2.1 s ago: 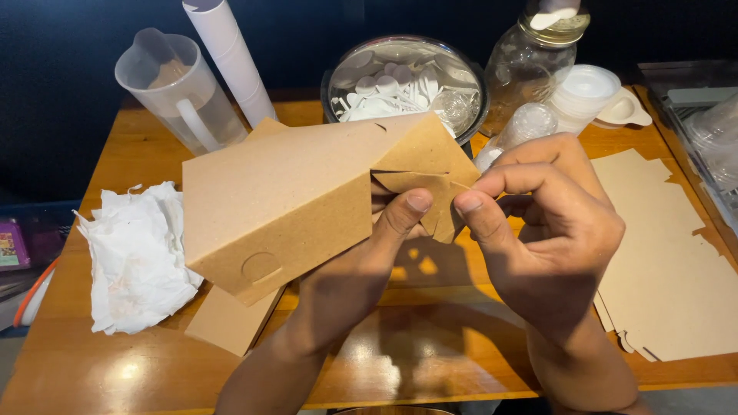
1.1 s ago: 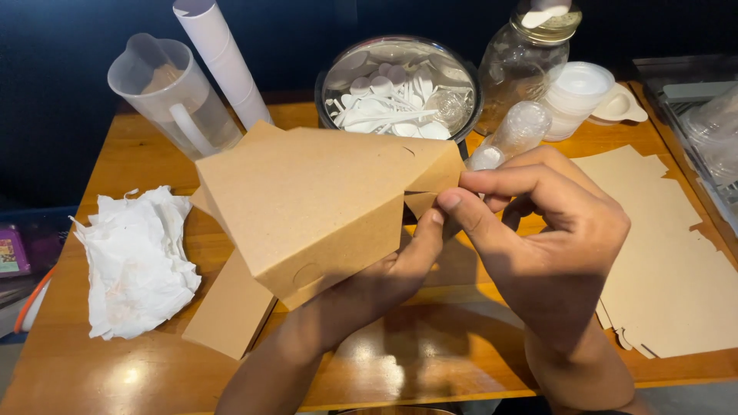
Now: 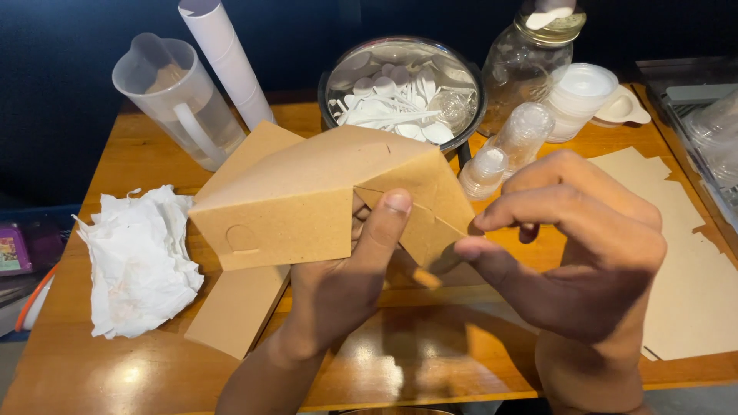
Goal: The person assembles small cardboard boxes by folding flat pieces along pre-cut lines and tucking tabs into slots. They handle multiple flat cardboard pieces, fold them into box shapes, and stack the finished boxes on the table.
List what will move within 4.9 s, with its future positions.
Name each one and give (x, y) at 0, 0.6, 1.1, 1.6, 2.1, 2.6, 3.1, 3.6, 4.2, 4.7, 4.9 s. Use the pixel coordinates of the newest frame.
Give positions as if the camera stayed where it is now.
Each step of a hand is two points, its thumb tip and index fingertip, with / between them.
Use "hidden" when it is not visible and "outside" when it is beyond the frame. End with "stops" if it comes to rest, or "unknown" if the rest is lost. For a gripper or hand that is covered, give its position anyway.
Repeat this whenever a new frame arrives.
partly folded brown cardboard box: (340, 196) (322, 190) (374, 207) (407, 155) (413, 150) (417, 162) (365, 185) (440, 215) (437, 213) (375, 167) (418, 164)
left hand: (402, 200)/(380, 221) (442, 226)/(429, 184) (433, 234)/(430, 262) (463, 406)/(498, 219) (466, 250)/(479, 216) (436, 219)/(395, 129) (434, 212)/(483, 184) (446, 209)/(445, 185) (430, 205)/(446, 176) (443, 193)/(448, 188) (454, 202)/(448, 181)
right hand: (446, 234)/(480, 218) (473, 183)/(489, 182) (487, 290)/(504, 196) (480, 245)/(518, 80) (525, 199)/(548, 73) (426, 221)/(458, 139) (504, 179)/(489, 160) (510, 219)/(495, 161) (463, 188)/(495, 154) (461, 194)/(461, 166) (464, 182)/(464, 184)

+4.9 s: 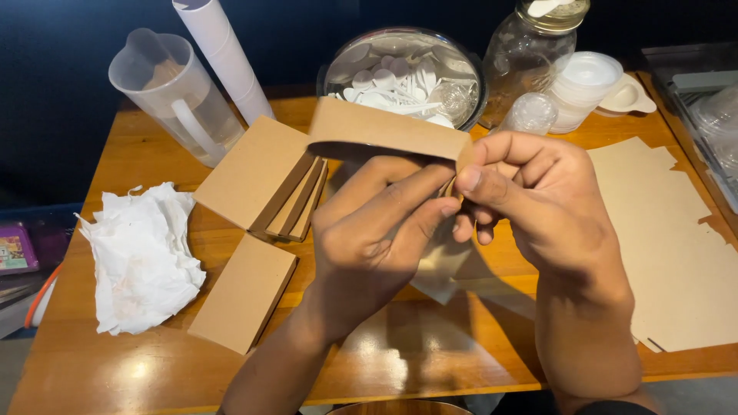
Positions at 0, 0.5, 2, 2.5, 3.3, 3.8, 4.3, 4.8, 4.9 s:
partly folded brown cardboard box: (415, 156) (443, 189) (427, 218) (421, 205) (398, 183) (404, 175) stops
left hand: (452, 193)/(446, 172) (440, 199)/(438, 179) (419, 186)/(427, 191) (410, 177)/(424, 176) (393, 168)/(385, 139) (415, 183)/(403, 172) (414, 183)/(414, 172) (416, 186)/(419, 163) (418, 187)/(421, 164)
right hand: (462, 173)/(463, 175) (461, 174)/(495, 180) (470, 172)/(474, 184) (445, 178)/(454, 191) (414, 245)/(414, 205) (428, 233)/(457, 216) (451, 188)/(481, 189) (459, 169)/(483, 178) (461, 165)/(486, 178)

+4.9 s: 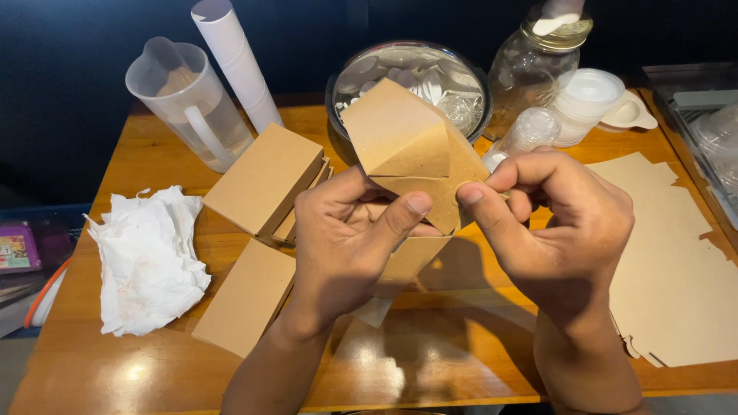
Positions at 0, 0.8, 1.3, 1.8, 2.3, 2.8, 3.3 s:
partly folded brown cardboard box: (415, 182) (419, 183) (419, 184) (424, 185) (480, 256) (470, 356) (465, 343)
left hand: (428, 198)/(430, 176) (429, 198)/(430, 193) (435, 204)/(437, 196) (442, 216)/(440, 200) (487, 350)/(494, 346) (415, 373)/(409, 371) (438, 355)/(461, 332)
right hand: (468, 177)/(492, 190) (471, 199)/(495, 202) (473, 189)/(490, 200) (493, 210)/(507, 179) (583, 253)/(569, 175) (521, 294)/(507, 246) (466, 349)/(471, 340)

